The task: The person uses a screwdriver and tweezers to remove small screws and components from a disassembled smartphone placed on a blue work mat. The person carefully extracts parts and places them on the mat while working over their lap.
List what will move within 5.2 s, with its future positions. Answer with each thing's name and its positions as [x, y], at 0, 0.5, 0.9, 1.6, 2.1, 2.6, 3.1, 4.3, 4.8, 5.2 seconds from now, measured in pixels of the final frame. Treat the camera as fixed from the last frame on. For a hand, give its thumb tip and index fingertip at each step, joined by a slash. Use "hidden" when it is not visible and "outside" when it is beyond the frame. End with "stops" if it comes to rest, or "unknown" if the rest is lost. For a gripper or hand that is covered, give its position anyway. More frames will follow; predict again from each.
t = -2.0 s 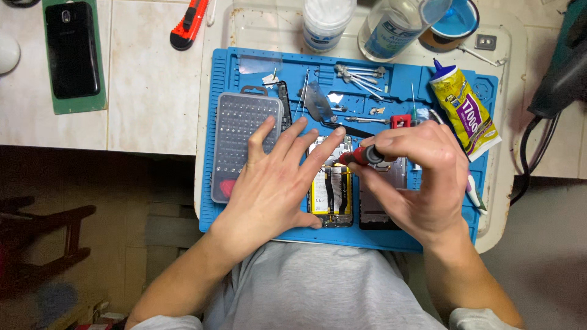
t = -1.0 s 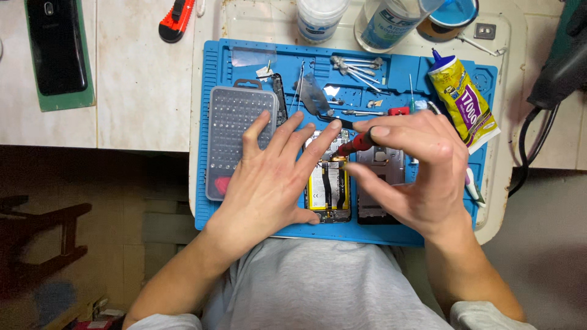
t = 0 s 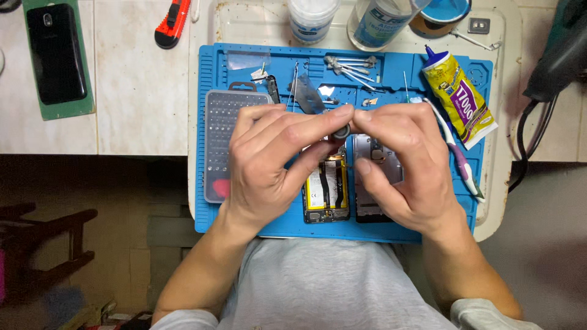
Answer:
red and black precision screwdriver: [336, 139] [332, 146] [332, 133] [323, 128] [312, 118] [314, 139] [326, 125] [323, 115] [323, 117] [326, 135]
black curved tweezers: [348, 125] [355, 126] [365, 132] [374, 130] [365, 129] [368, 131] [371, 133] [374, 130] [372, 135] [377, 142]
left hand: [331, 140]/[343, 117] [339, 145]/[332, 137] [328, 141]/[326, 121] [313, 137]/[307, 127] [305, 133]/[300, 109] [330, 156]/[324, 146] [322, 147]/[318, 113] [317, 142]/[313, 100] [315, 135]/[314, 98] [324, 142]/[317, 127]
right hand: [360, 160]/[361, 119] [360, 138]/[367, 116] [362, 133]/[374, 129] [389, 138]/[386, 135] [380, 137]/[376, 135] [374, 138]/[361, 126] [378, 134]/[366, 133] [380, 132]/[370, 129] [372, 141]/[371, 132] [377, 148]/[380, 135]

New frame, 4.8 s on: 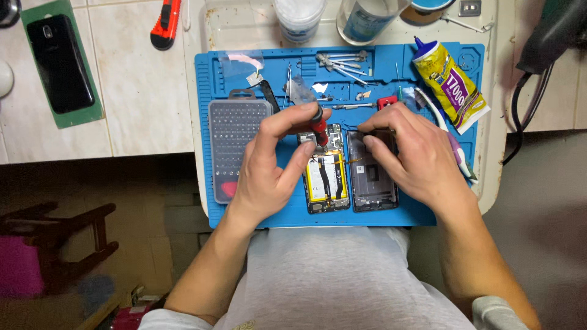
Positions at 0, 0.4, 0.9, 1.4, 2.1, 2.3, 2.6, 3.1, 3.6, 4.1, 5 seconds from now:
red and black precision screwdriver: [319, 127] [323, 145] [319, 152] [310, 148] [337, 146] [335, 144] [331, 148] [346, 148] [333, 137] [321, 139] [270, 118]
black curved tweezers: [369, 133] [374, 140] [363, 149] [370, 153] [374, 150] [374, 150] [375, 149] [374, 149] [374, 149] [372, 147] [399, 135]
left hand: [313, 144]/[309, 111] [322, 149]/[314, 140] [303, 146]/[309, 148] [306, 160]/[292, 143] [344, 152]/[338, 140] [341, 150]/[326, 138] [329, 153]/[318, 142] [338, 150]/[346, 141] [335, 144]/[326, 126] [336, 152]/[309, 129] [250, 120]/[209, 96]
right hand: [368, 139]/[367, 130] [374, 145]/[376, 133] [365, 153]/[363, 145] [362, 157]/[360, 150] [366, 153]/[368, 146] [366, 154]/[367, 146] [365, 154]/[366, 145] [366, 154]/[367, 145] [363, 154]/[365, 146] [365, 152]/[366, 143] [403, 137]/[410, 126]

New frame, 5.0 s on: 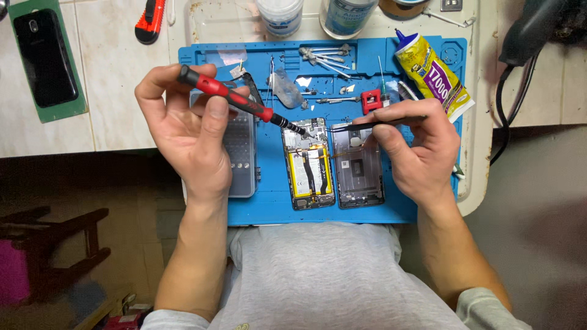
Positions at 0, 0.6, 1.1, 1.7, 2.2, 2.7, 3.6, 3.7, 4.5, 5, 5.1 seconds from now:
red and black precision screwdriver: [240, 102] [234, 99] [234, 108] [237, 115] [240, 106] [232, 93] stops
black curved tweezers: [376, 124] [389, 115] [386, 111] [377, 115] [374, 114] [370, 116] [365, 114] stops
left hand: [219, 102]/[177, 77] [206, 101]/[166, 71] [203, 102]/[172, 72] [213, 108]/[174, 86] [212, 97]/[181, 58] [199, 90]/[169, 58] [198, 92]/[167, 63] stops
right hand: [380, 126]/[387, 115] [398, 117]/[404, 105] [395, 109]/[396, 102] [385, 113]/[389, 104] [381, 113]/[386, 105] [376, 114]/[381, 107] [374, 113]/[376, 108] stops

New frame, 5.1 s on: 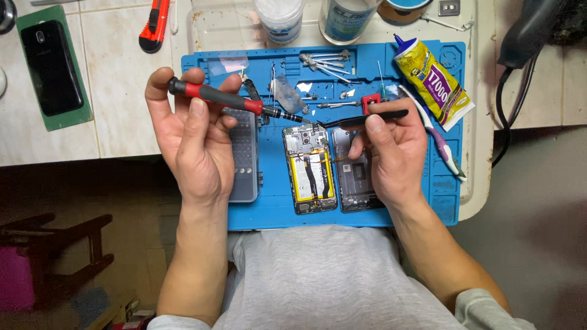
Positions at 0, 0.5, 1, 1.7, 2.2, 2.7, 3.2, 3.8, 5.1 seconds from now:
red and black precision screwdriver: [234, 101] [233, 100] [234, 100] [239, 102] [252, 103] [266, 114] [212, 176] [198, 199] hidden
black curved tweezers: [362, 120] [362, 121] [362, 120] [403, 117] [396, 120] [494, 50] [499, 2] [485, 3] [488, 8]
left hand: [199, 100]/[169, 72] [198, 100]/[168, 72] [199, 100]/[170, 72] [206, 99]/[177, 73] [221, 102]/[191, 79] [244, 119]/[214, 98] [179, 157]/[162, 151] [167, 138]/[167, 134] unknown
right hand: [371, 119]/[374, 114] [369, 121]/[374, 115] [369, 119]/[373, 116] [408, 117]/[415, 114] [397, 121]/[404, 114] [480, 59]/[486, 54] [461, 19]/[468, 17] [453, 17]/[459, 19] [458, 25]/[464, 24]

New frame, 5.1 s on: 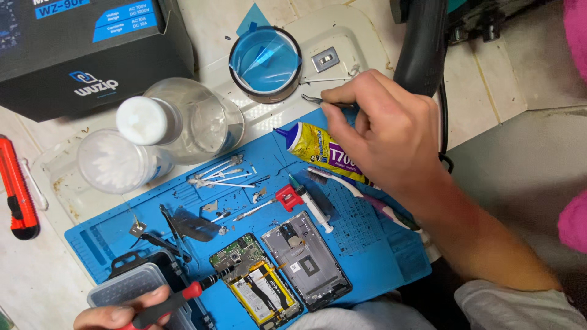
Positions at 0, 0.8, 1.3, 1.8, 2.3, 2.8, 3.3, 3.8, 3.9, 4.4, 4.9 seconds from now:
red and black precision screwdriver: hidden [167, 309] [165, 313] [157, 325] outside outside outside outside outside outside [321, 313]
black curved tweezers: [341, 104] [337, 205] [329, 206] [323, 211] [303, 246] [304, 246] [297, 272] [287, 310] stops
right hand: [328, 103]/[333, 103] [329, 213]/[335, 210] [310, 215]/[313, 213] [307, 219]/[311, 218] [310, 257]/[322, 261] [299, 273]/[312, 269] [238, 323]/[237, 310] outside outside outside [307, 323]/[309, 305]

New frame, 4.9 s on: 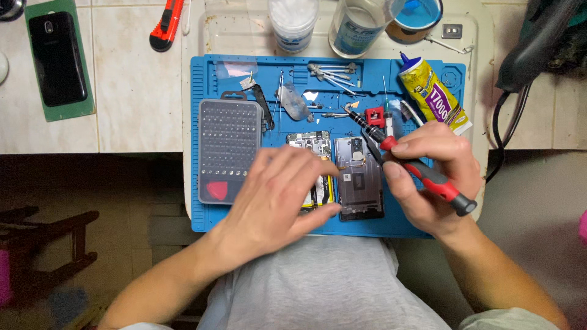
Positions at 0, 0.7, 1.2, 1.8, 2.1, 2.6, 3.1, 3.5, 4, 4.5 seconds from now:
red and black precision screwdriver: [409, 161] [389, 179] [367, 132] [357, 129] [365, 130] [412, 148] [405, 153] [401, 155] [392, 160] [390, 155]
left hand: [337, 207]/[332, 177] [303, 226]/[316, 132] [300, 227]/[315, 137] [301, 226]/[312, 135] [304, 213]/[301, 124] [311, 193]/[296, 119] [311, 193]/[303, 136] [310, 191]/[301, 140] [315, 196]/[298, 142] [315, 194]/[300, 132]
right hand: [391, 168]/[401, 154] [382, 190]/[381, 174] [345, 148]/[352, 139] [338, 145]/[341, 138] [342, 144]/[344, 131] [413, 151]/[445, 146] [432, 165]/[428, 144] [430, 166]/[432, 147] [415, 168]/[419, 149] [414, 162]/[424, 144]

